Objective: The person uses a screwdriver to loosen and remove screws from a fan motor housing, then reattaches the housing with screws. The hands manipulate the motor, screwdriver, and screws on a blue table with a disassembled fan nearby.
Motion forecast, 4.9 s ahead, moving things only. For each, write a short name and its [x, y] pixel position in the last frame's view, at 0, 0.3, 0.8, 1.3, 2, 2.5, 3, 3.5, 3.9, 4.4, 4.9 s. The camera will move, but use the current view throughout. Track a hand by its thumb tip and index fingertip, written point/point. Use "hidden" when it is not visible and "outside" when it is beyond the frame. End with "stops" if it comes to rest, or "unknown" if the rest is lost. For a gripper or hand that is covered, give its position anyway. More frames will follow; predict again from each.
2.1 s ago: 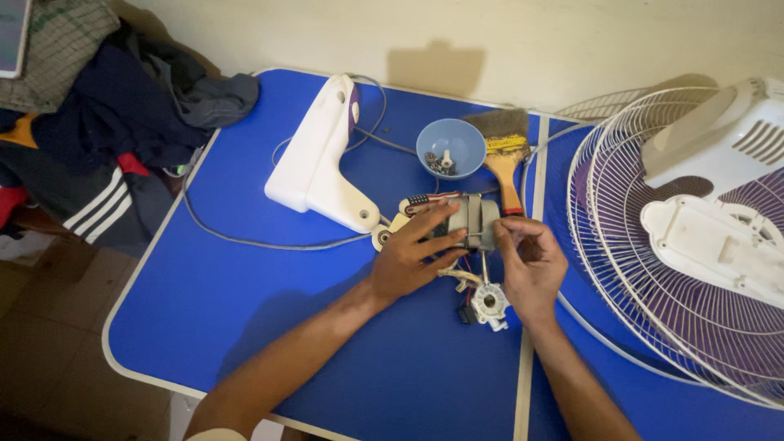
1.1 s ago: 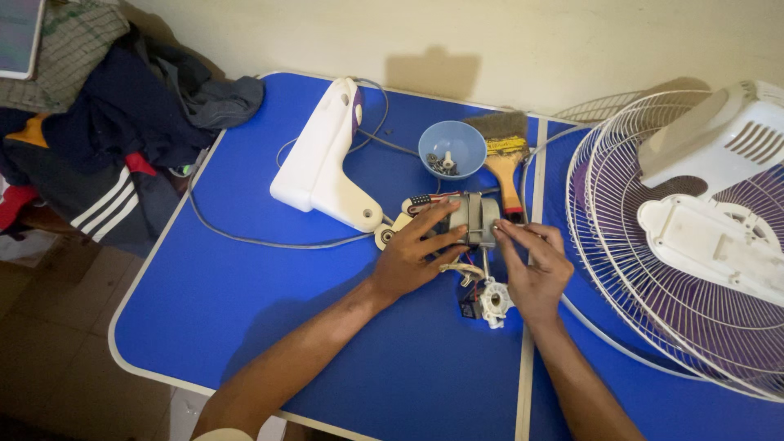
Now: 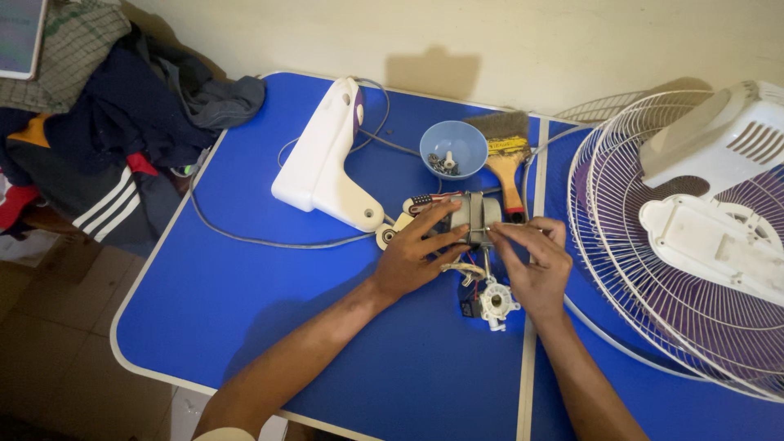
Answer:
right hand: [491, 236]/[496, 224] [491, 235]/[493, 218] [490, 239]/[493, 226] [490, 235]/[492, 228] [487, 236]/[489, 226] [502, 244]/[494, 219] [501, 249]/[495, 222] [495, 248]/[493, 222] stops

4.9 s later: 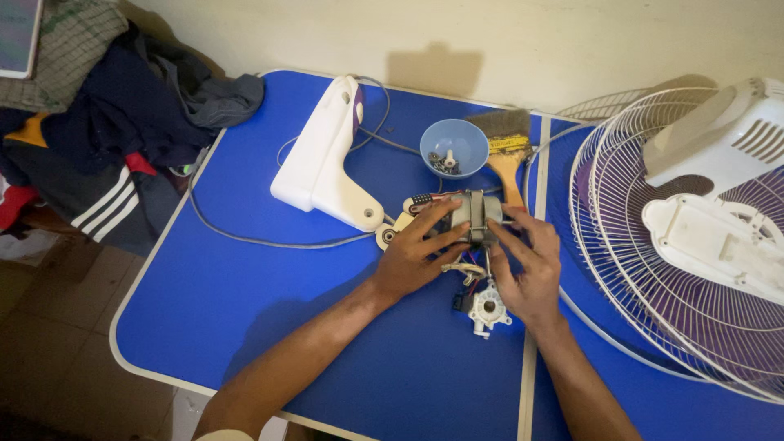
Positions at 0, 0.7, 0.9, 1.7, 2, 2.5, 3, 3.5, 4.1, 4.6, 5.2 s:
left hand: [465, 252]/[470, 227] [465, 252]/[467, 225] [464, 248]/[467, 224] [465, 249]/[471, 226] [465, 250]/[471, 225] [466, 248]/[472, 224] [465, 248]/[471, 223] [465, 248]/[471, 225] [462, 253]/[467, 228] [468, 253]/[450, 192] [463, 258]/[456, 201]
right hand: [496, 249]/[491, 222] [478, 245]/[490, 226] [480, 246]/[490, 223] [483, 244]/[489, 221] [486, 245]/[490, 223] [477, 248]/[489, 221] [478, 245]/[498, 211] [479, 247]/[491, 213] [478, 248]/[496, 211] [461, 229]/[505, 202] [445, 229]/[503, 212]

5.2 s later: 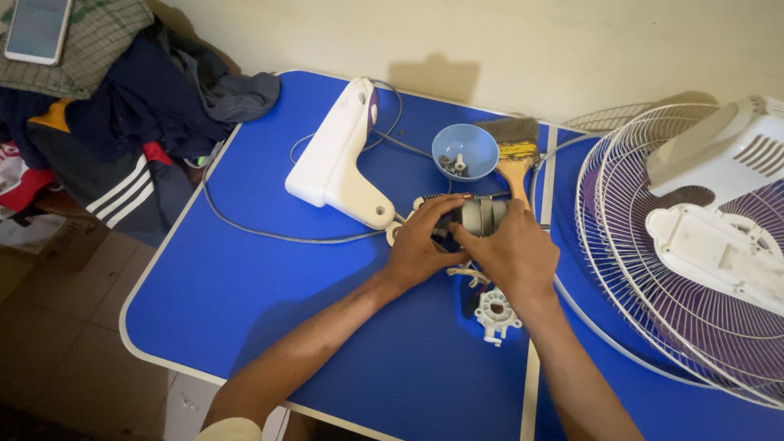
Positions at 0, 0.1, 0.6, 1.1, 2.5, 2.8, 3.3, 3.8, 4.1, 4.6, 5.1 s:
grey metal fan motor: [478, 219] [478, 221] [472, 230] [433, 219] [402, 200] [408, 204] [415, 206] [408, 204] [413, 209] stops
screwdriver with stars-and-stripes handle: hidden hidden hidden hidden [477, 205] [490, 213] [523, 238] [487, 219] [478, 232] [473, 241] [475, 239]
white plastic gearbox with wiring: [496, 309] [498, 310] [511, 314] [459, 293] [445, 272] [450, 273] [461, 270] [463, 258] stops
left hand: [469, 256]/[464, 200] [471, 260]/[465, 200] [458, 274]/[461, 177] [429, 263]/[429, 175] [405, 224]/[378, 175] [413, 229]/[384, 182] [423, 228]/[395, 178] [425, 224]/[386, 177] [431, 233]/[391, 174] [432, 239]/[409, 178] [436, 238]/[409, 180]
right hand: [453, 227]/[509, 213] [460, 232]/[504, 215] [468, 251]/[497, 205] [447, 254]/[466, 185] [442, 211]/[456, 215] [464, 216]/[476, 213] [525, 263]/[540, 246] [489, 243]/[496, 214] [481, 254]/[487, 225] [477, 266]/[482, 233] [481, 263]/[484, 231]

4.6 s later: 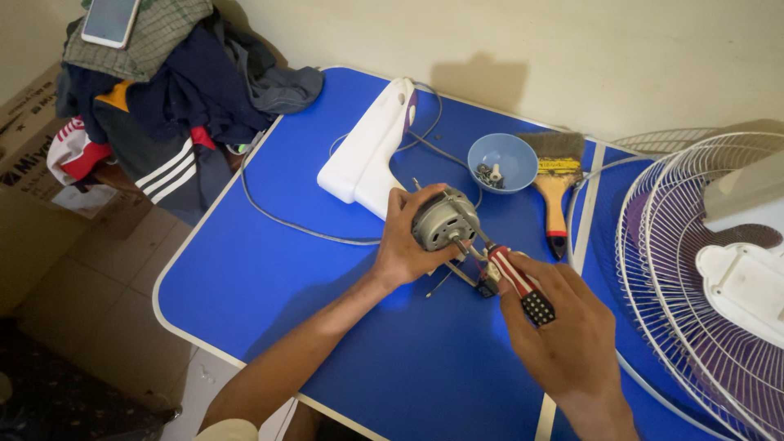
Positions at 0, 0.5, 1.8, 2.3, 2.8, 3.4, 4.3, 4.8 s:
right hand: [504, 287]/[513, 253] [509, 285]/[514, 252] [512, 282]/[548, 249] [514, 281]/[574, 248] [505, 281]/[562, 254] [503, 279]/[556, 248] [503, 284]/[564, 239] [509, 298]/[493, 266]

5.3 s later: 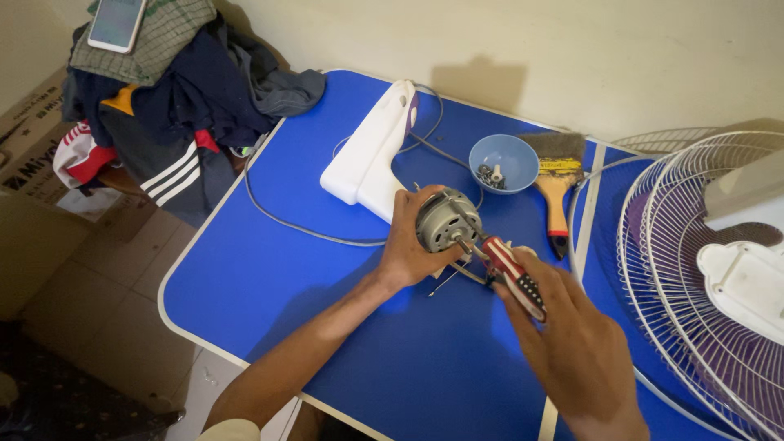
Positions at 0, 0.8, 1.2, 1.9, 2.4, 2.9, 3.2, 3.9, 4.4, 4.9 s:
grey metal fan motor: [448, 222] [450, 225] [451, 225] [450, 226] [437, 223] [435, 234] [436, 236] stops
screwdriver with stars-and-stripes handle: [497, 254] [506, 255] [508, 258] [591, 240] [582, 237] [560, 244] [524, 266] [499, 275] [496, 268] [497, 263]
white plastic gearbox with wiring: hidden hidden hidden [512, 264] [508, 232] [503, 232] [505, 233] [501, 226] stops
left hand: [463, 249]/[441, 188] [463, 254]/[447, 192] [464, 255]/[445, 190] [453, 258]/[449, 187] [457, 248]/[426, 187] [450, 261]/[423, 198] [448, 265]/[437, 200] [443, 264]/[436, 205] stops
right hand: [501, 295]/[523, 249] [509, 285]/[527, 258] [508, 282]/[531, 265] [608, 269]/[621, 255] [604, 264]/[610, 250] [573, 271]/[574, 237] [534, 285]/[530, 262] [508, 293]/[505, 262] [501, 287]/[505, 256] [495, 279]/[511, 252]

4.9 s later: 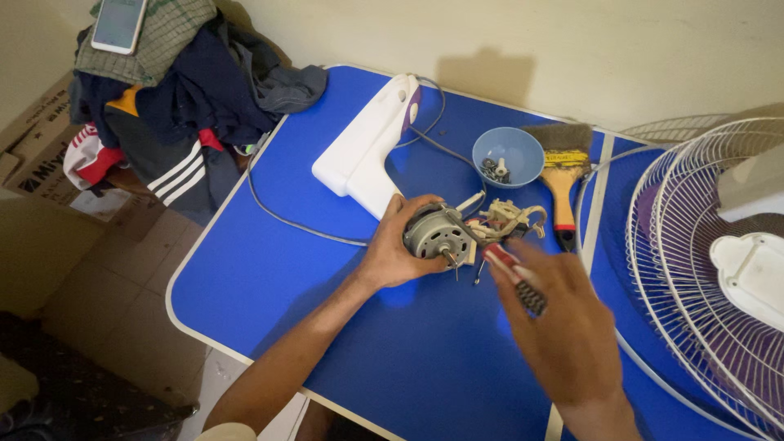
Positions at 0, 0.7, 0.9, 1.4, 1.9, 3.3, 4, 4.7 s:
right hand: [495, 274]/[512, 246] [497, 281]/[555, 226] [508, 284]/[570, 237] [493, 288]/[552, 245] [502, 282]/[568, 249] [490, 300]/[505, 269] [490, 299]/[508, 271] [496, 280]/[529, 270]

